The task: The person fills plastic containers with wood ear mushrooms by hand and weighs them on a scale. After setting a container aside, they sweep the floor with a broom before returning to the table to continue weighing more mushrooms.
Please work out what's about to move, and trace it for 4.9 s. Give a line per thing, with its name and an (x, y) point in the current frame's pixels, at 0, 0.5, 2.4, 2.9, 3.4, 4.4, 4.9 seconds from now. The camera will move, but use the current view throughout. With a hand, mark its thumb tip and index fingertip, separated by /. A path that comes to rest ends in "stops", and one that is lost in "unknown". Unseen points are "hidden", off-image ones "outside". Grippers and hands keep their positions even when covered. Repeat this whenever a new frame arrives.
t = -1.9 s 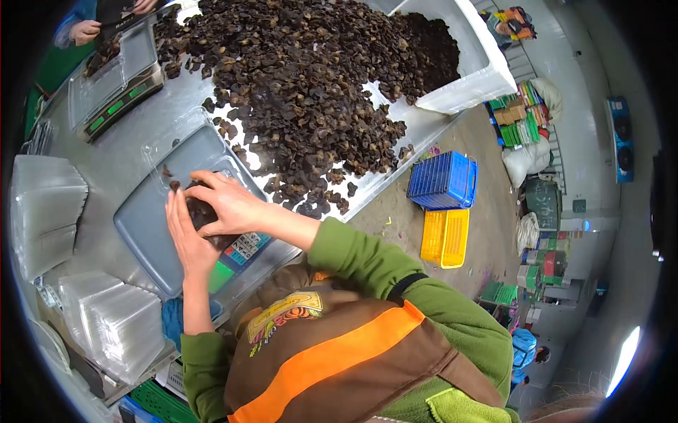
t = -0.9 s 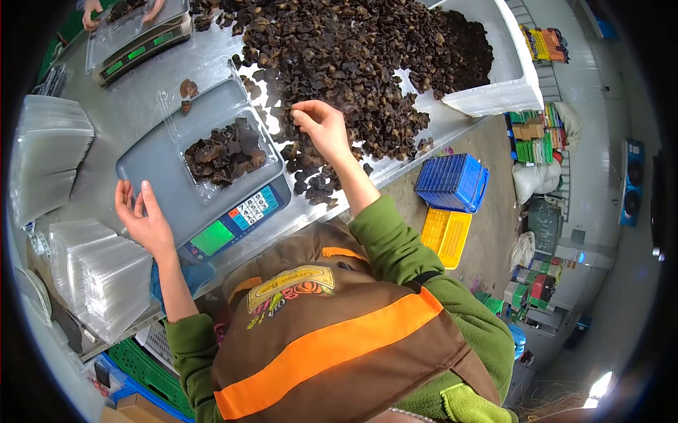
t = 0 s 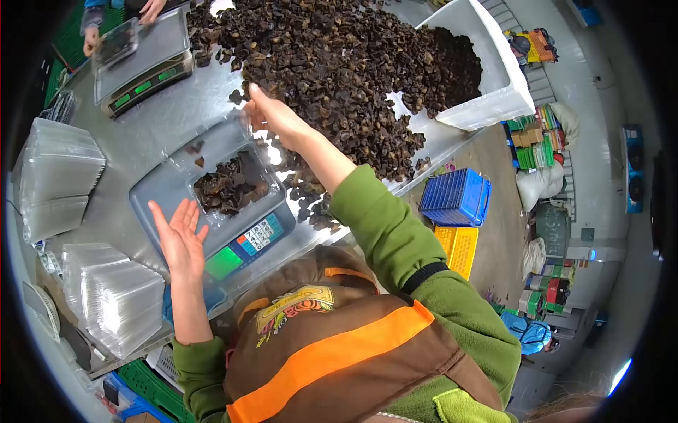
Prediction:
clear plastic clamshell container: (222, 171) (234, 186) hidden hidden hidden hidden hidden
clear plastic clamshell container: hidden hidden hidden (157, 194) (234, 171) (219, 169) (233, 172)
handful of wood ear mushrooms: hidden hidden hidden hidden hidden (220, 181) (235, 180)
left hand: (150, 205)/(188, 202) (213, 231)/(200, 218) unknown
right hand: (251, 87)/(238, 115) (278, 189)/(277, 179) unknown

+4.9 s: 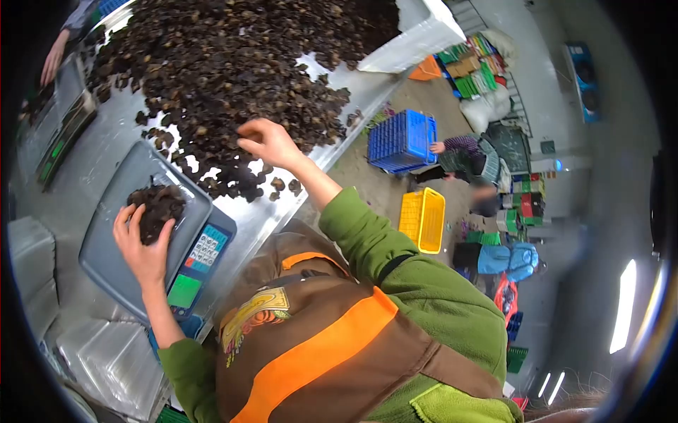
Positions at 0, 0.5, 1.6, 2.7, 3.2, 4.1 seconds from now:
left hand: (167, 223)/(139, 202) (118, 239)/(93, 233) (139, 227)/(126, 219) (103, 266)/(98, 261) (91, 229)/(86, 225) (152, 261)/(149, 255)
right hand: (240, 142)/(242, 133) (273, 196)/(274, 172) (230, 151)/(229, 137) (251, 179)/(256, 173) (253, 183)/(257, 158) (201, 206)/(206, 205)

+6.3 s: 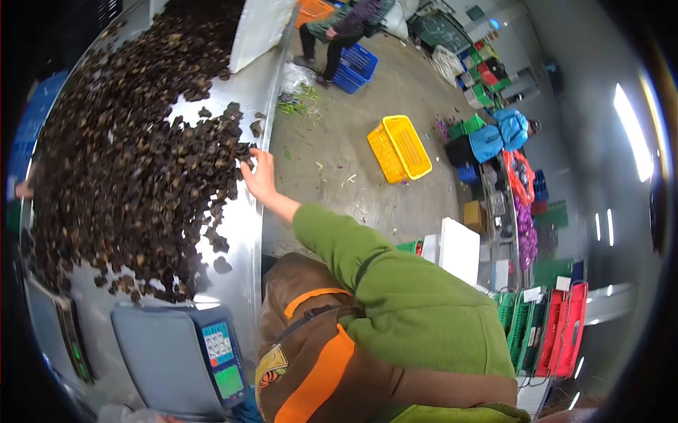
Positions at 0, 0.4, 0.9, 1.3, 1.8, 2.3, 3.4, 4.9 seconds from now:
clear plastic clamshell container: hidden (136, 336) (142, 335) (150, 335) (160, 352) (157, 363) (145, 369) (159, 360)
handful of wood ear mushrooms: hidden hidden hidden hidden (172, 175) (180, 168) (152, 366) (176, 368)
left hand: (167, 405)/(162, 405) (170, 348)/(164, 348) (172, 341)/(168, 340) (174, 342)/(169, 343) (184, 345)/(170, 341) (186, 379)/(174, 382) (163, 361)/(131, 389) (426, 414)/(429, 416)
right hand: (242, 156)/(252, 142) (240, 117)/(252, 111) (202, 143)/(230, 130) (167, 177)/(178, 131) (171, 194)/(175, 155) (180, 176)/(176, 160) (146, 351)/(136, 351) outside

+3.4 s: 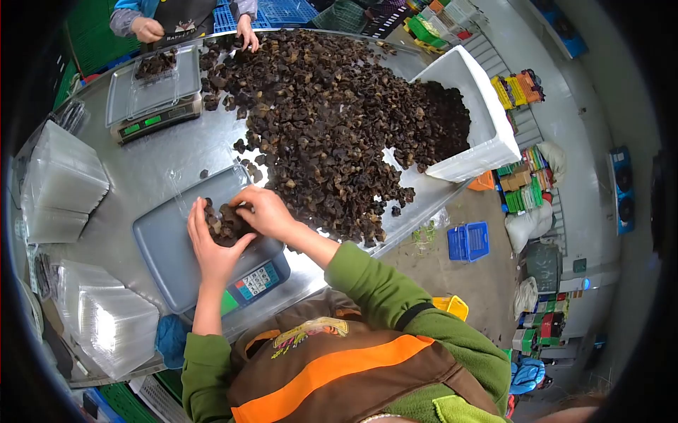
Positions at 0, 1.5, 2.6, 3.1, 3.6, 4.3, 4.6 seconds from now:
red broom with wooden handle: hidden outside outside outside hidden (243, 405) (226, 345)
handful of wood ear mushrooms: (229, 223) (232, 243) stops
left hand: (248, 234)/(199, 200) outside unknown
right hand: (241, 213)/(235, 202) (213, 323)/(204, 320) outside unknown

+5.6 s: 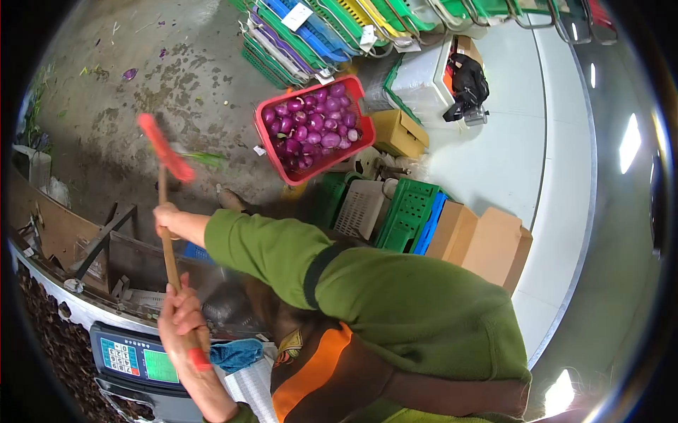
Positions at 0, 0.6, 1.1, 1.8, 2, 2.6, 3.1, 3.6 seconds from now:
red broom with wooden handle: (166, 235) (277, 172) (203, 115) (130, 90) (116, 86) (75, 75) (137, 87) (104, 114)
left hand: (168, 286)/(182, 277) (149, 274)/(139, 266) (116, 292)/(94, 293) unknown
right hand: (152, 211)/(155, 217) (305, 189)/(301, 181) (219, 122)/(214, 120) unknown

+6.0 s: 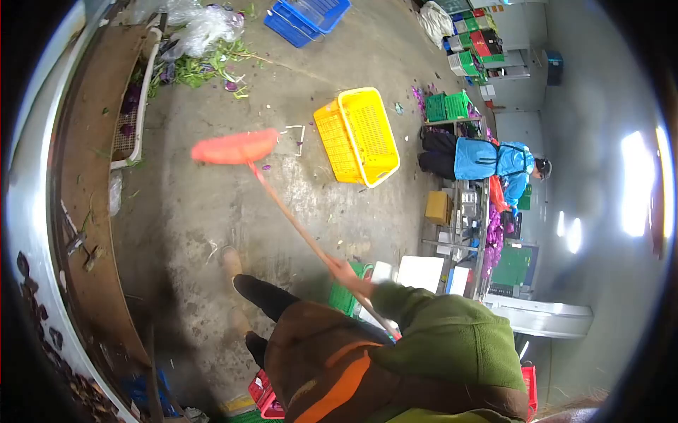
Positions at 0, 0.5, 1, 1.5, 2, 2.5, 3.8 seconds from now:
red broom with wooden handle: hidden hidden hidden (302, 224) outside outside (392, 420)

